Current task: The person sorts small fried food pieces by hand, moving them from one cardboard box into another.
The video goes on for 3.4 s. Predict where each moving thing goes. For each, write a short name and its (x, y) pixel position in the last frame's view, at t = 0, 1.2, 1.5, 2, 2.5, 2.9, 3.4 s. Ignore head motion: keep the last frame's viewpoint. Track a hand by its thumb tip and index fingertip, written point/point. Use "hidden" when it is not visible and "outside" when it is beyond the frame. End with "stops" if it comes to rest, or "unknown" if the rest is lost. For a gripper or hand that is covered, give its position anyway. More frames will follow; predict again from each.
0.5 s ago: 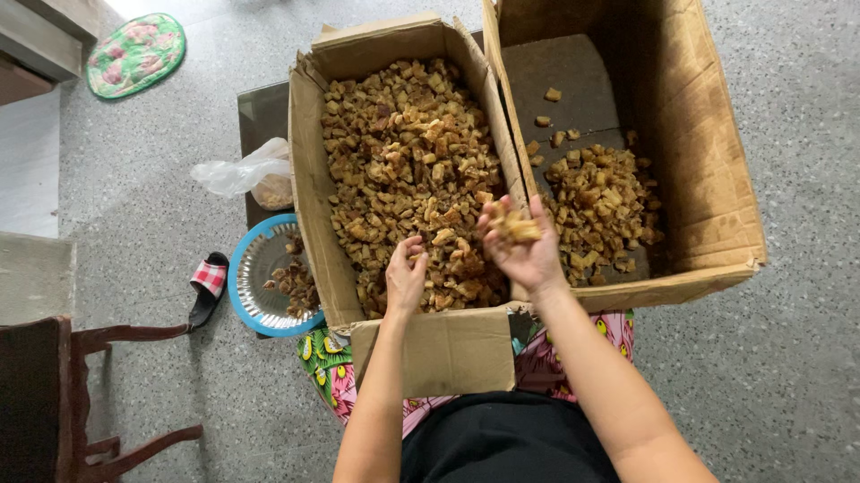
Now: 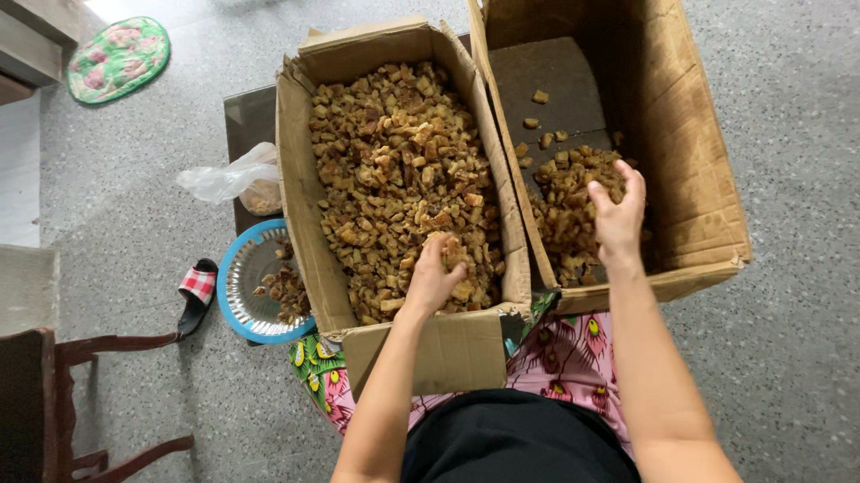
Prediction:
small bunch of golden fried pieces: (450, 250) (440, 256) (439, 255) (451, 252) (446, 252) (474, 251) (433, 257)
left hand: (464, 263)/(449, 233) (426, 251)/(438, 247) (423, 249)/(438, 247) (425, 247)/(429, 248) (437, 251)/(435, 247) (436, 244)/(441, 229) (412, 248)/(420, 239)
right hand: (595, 179)/(617, 158) (451, 255)/(444, 248) (454, 252)/(445, 249) (466, 244)/(455, 243) (459, 250)/(453, 244) (491, 226)/(469, 238) (452, 254)/(443, 248)

